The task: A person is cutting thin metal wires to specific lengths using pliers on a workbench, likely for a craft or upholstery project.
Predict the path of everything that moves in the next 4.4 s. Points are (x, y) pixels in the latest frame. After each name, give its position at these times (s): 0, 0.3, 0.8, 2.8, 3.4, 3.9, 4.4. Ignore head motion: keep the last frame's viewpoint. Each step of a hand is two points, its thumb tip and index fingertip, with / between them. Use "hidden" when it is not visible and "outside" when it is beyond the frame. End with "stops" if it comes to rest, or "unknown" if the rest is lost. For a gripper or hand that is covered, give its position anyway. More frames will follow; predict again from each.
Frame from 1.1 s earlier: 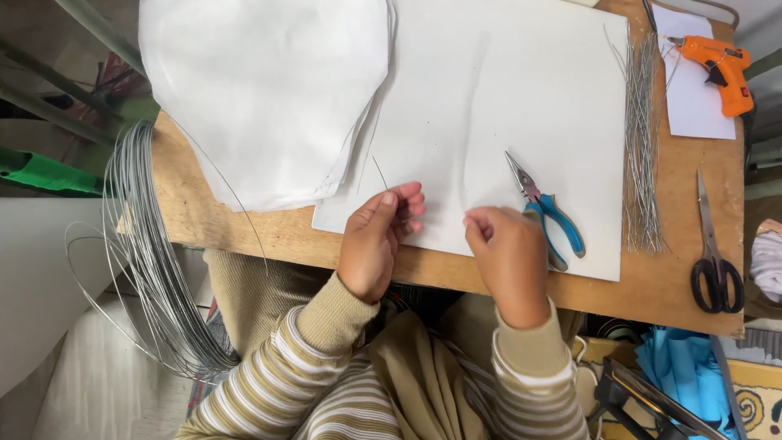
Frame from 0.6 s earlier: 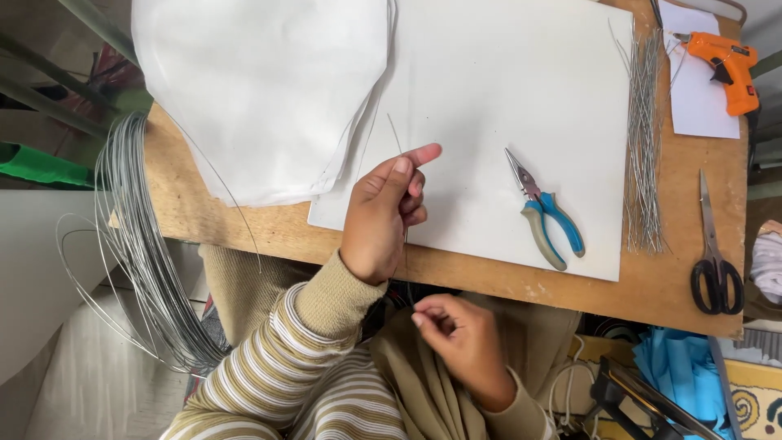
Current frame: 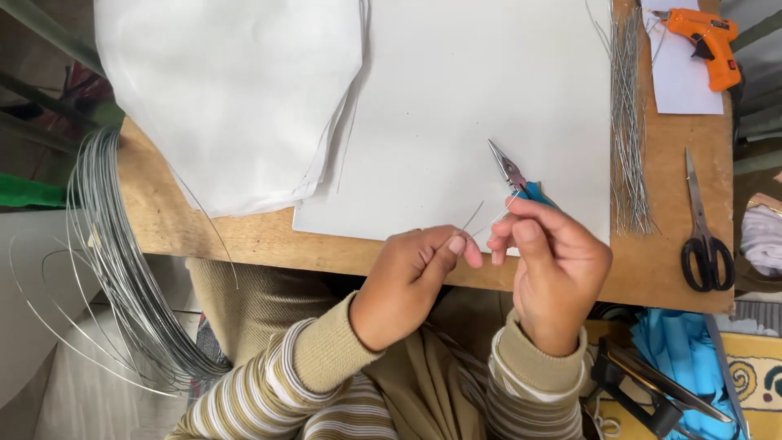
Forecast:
thin metal wire strands: (467, 227) (465, 237) (459, 230) (478, 177) (472, 187) (438, 175) (461, 163)
blue-handled needle-nose pliers: (523, 189) (523, 189) (523, 189) (523, 189) (523, 189) (523, 189) (538, 198)
left hand: (459, 238)/(480, 266) (455, 238)/(464, 271) (451, 232)/(454, 271) (458, 203)/(471, 195) (458, 207)/(458, 209) (429, 187)/(431, 192) (449, 168)/(454, 174)
right hand: (522, 219)/(513, 204) (497, 215)/(493, 207) (484, 211)/(491, 207) unknown

